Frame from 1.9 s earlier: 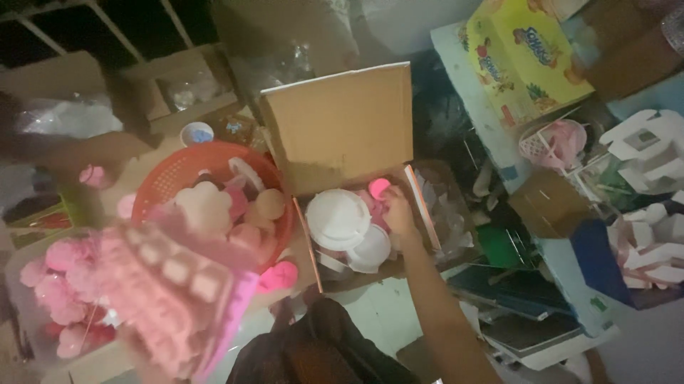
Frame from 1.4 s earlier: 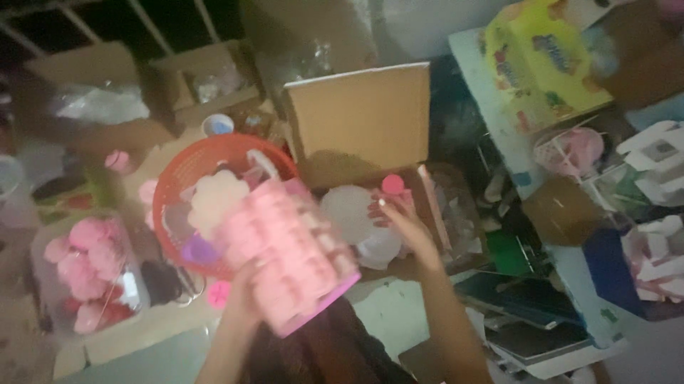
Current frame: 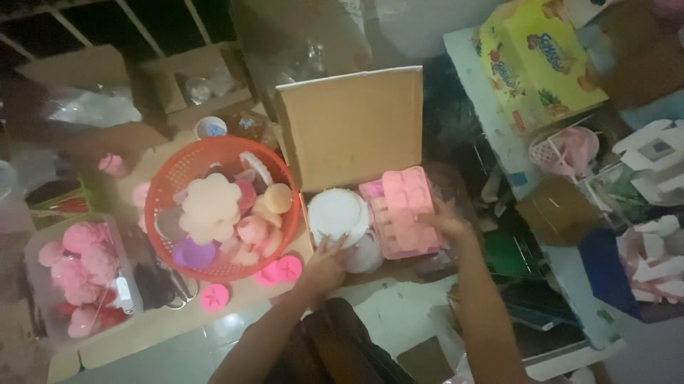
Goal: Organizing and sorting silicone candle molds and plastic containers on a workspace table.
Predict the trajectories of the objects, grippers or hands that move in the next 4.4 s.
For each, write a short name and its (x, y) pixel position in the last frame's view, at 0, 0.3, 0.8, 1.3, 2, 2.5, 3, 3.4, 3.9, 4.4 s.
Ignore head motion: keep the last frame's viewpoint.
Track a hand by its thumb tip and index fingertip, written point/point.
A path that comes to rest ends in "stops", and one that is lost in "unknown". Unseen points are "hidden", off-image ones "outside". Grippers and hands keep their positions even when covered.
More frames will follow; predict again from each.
stack of pink silicone tray molds: (404, 213) (395, 211) (391, 209) (387, 211) (385, 223) stops
cream flower-shaped mold: (212, 201) (212, 201) (212, 201) (212, 201) (201, 216) (214, 213) (335, 249) (330, 254) (345, 205) (325, 211)
cream flower-shaped mold: (205, 228) (205, 228) (205, 228) (205, 228) (207, 234) (232, 236) (337, 267) (333, 272) (346, 262) (343, 263)
left hand: (342, 274)/(347, 261) (352, 274)/(352, 257) (343, 268)/(345, 254) (323, 270)/(317, 267) (170, 226)/(167, 228) (218, 224)/(177, 207) (328, 262)/(319, 241) (319, 272)/(309, 243) (337, 295)/(329, 249) (338, 295)/(331, 254)
right hand: (416, 217)/(417, 192) (402, 216)/(414, 182) (428, 211)/(443, 196) (401, 209)/(418, 208) (211, 217)/(219, 210) (239, 218)/(247, 197) (346, 260)/(356, 234) (342, 260)/(352, 239) (356, 217)/(359, 208) (337, 215)/(353, 200)

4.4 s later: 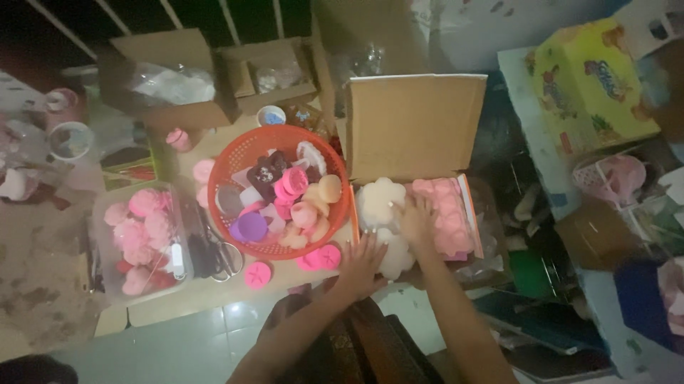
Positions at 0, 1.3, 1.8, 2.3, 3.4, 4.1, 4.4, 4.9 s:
cream flower-shaped mold: (382, 202) (421, 186) (424, 197) (430, 189) (430, 189) (430, 189) (435, 185) (381, 172)
dark brown silicone tray mold: (267, 174) (267, 174) (267, 174) (267, 174) (263, 154) (456, 230) (518, 254) (453, 197)
left hand: (388, 284)/(384, 244) (251, 266)/(247, 251) (236, 271)/(231, 256) (213, 293)/(215, 290) (223, 281)/(241, 273) (442, 203)/(441, 196) (447, 212)/(446, 173) (378, 178)/(374, 173)
right hand: (391, 207)/(407, 195) (426, 200)/(431, 194) (414, 206)/(423, 187) (339, 189)/(342, 186) (284, 152)/(268, 145) (475, 242)/(484, 217) (536, 252)/(549, 240) (472, 209)/(480, 200)

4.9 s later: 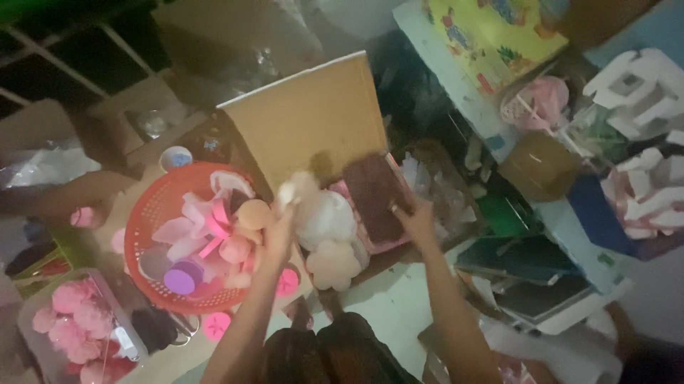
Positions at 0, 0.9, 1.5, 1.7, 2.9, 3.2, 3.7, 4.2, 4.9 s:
cream flower-shaped mold: (298, 195) (291, 281) (294, 232) (285, 235) stops
dark brown silicone tray mold: (376, 197) (361, 214) stops
round pink mold with star slit: (216, 325) (216, 325) (216, 325) (216, 325) (216, 325) (216, 325) (216, 325) (216, 325) (217, 360)
round pink mold with slit top: (286, 281) (286, 281) (286, 281) (286, 281) (286, 281) (286, 281) (266, 289) (261, 303) (212, 350)
round pink mold with slit top: (262, 299) (262, 299) (262, 299) (262, 299) (262, 299) (262, 299) (262, 299) (257, 317) hidden
pair of large round pink flower molds: (217, 222) (217, 222) (217, 222) (217, 222) (198, 292) (183, 310) (178, 319) (155, 339) outside
left hand: (293, 204)/(292, 198) (302, 329)/(276, 286) outside outside/(139, 383) (101, 339)/(152, 293) (126, 346)/(146, 310) (117, 369)/(130, 328) (106, 368)/(119, 341) outside
right hand: (393, 207)/(401, 193) (315, 263)/(309, 253) (318, 221)/(308, 204) (235, 233)/(237, 223) (180, 345)/(177, 346) (255, 291)/(250, 288) (254, 316)/(247, 279) (247, 325)/(247, 301) (213, 362)/(191, 354)

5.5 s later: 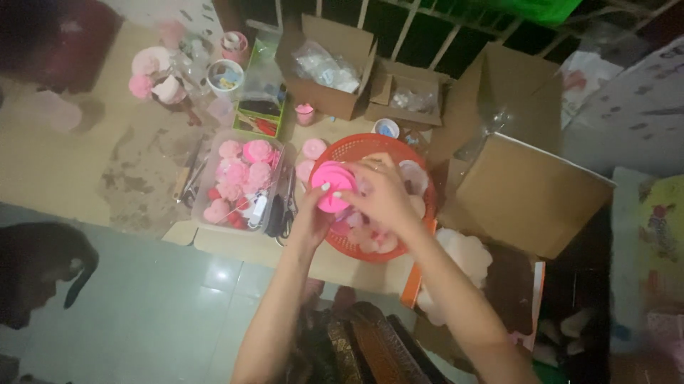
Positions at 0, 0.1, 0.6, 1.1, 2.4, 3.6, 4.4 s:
round pink mold with slit top: (332, 192) (334, 194) (306, 210) hidden hidden hidden hidden
pair of large round pink flower molds: (332, 176) (334, 179) (326, 199) (342, 209) (265, 245) (71, 201) (120, 181)
round pink mold with star slit: (374, 202) (374, 202) (365, 195) (349, 199) (246, 237) (54, 203) (114, 167)
round pink mold with petal cavity: hidden hidden hidden hidden (377, 191) (174, 118) (173, 120)
wooden-handled metal tools: (187, 179) (187, 179) (187, 179) (187, 179) (187, 179) (187, 179) (204, 154)
left hand: (319, 187)/(331, 177) (324, 189)/(335, 179) (297, 202)/(319, 187) (313, 191)/(342, 184) (225, 238)/(254, 224) (34, 200)/(75, 200) (104, 161)/(133, 168)
right hand: (344, 194)/(347, 163) (369, 173)/(367, 161) (380, 194)/(376, 192) (369, 193)/(367, 178) (381, 206)/(378, 190) (148, 114)/(159, 112) (193, 163)/(208, 171)

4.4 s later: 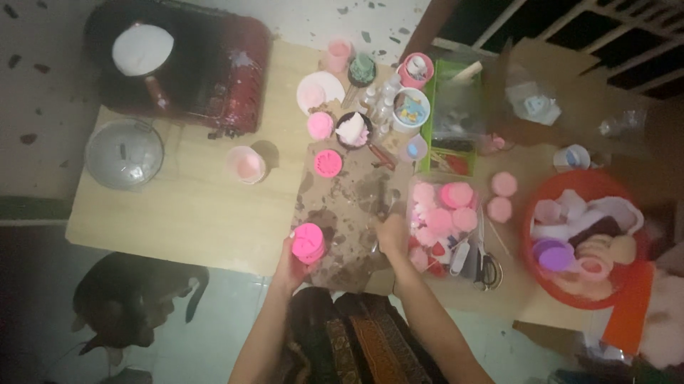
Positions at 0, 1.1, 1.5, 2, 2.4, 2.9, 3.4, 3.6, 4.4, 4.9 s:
round pink mold with slit top: hidden hidden hidden hidden hidden hidden hidden hidden (271, 262) (311, 236)
pair of large round pink flower molds: (309, 251) (310, 253) (310, 254) (316, 252) (313, 253) (323, 257) (399, 252) (431, 248) (275, 270) (294, 235)
round pink mold with star slit: (308, 240) (310, 242) (309, 243) (315, 242) (310, 242) (317, 242) (394, 243) (428, 243) (310, 230) (305, 229)
small black-handled scissors: hidden (377, 226) (372, 240) (372, 240) (365, 235) (509, 273) (500, 246) stops
wooden-handled metal tools: (386, 210) (393, 217) (389, 209) (390, 201) (380, 233) (497, 260) (501, 270) (514, 268) (498, 274) (498, 274)
left hand: (292, 232)/(312, 232) (295, 233)/(315, 233) (296, 233)/(317, 234) (300, 233)/(318, 232) (301, 236)/(321, 233) (311, 235)/(327, 233) (390, 234)/(397, 234) (418, 237)/(425, 229) (259, 265)/(270, 254) (288, 231)/(290, 222)
right hand: (373, 220)/(385, 225) (368, 237)/(395, 233) (372, 214)/(381, 223) (381, 207)/(388, 215) (366, 244)/(377, 235) (487, 282)/(500, 274) (500, 270)/(508, 261) (506, 267)/(519, 255) (320, 228)/(320, 225) (314, 235)/(318, 222)

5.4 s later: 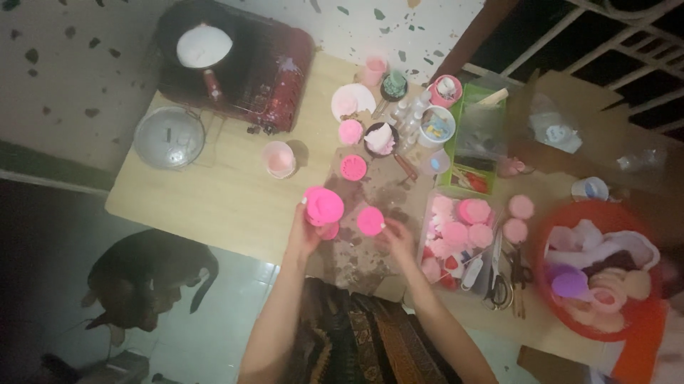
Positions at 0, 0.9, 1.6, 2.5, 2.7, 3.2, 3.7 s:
round pink mold with star slit: hidden (331, 224) (290, 244) (308, 261) (339, 254) (378, 244) (369, 251)
round pink mold with slit top: (370, 221) hidden (351, 234) stops
round pink mold with slit top: (324, 204) (358, 220) (342, 267) (355, 274) stops
pair of large round pink flower molds: (322, 214) (330, 232) (289, 255) (304, 272) (331, 260) (347, 248) (343, 244)
left hand: (302, 201)/(317, 195) (319, 213)/(329, 209) (271, 240)/(289, 234) (293, 255)/(308, 251) (322, 245)/(330, 241) (337, 236)/(340, 234) (327, 236)/(341, 233)
right hand: (383, 225)/(382, 218) (367, 228)/(368, 221) (352, 262)/(350, 254) (358, 256)/(354, 247) (352, 255)/(353, 245) (382, 239)/(380, 233) (366, 239)/(366, 233)

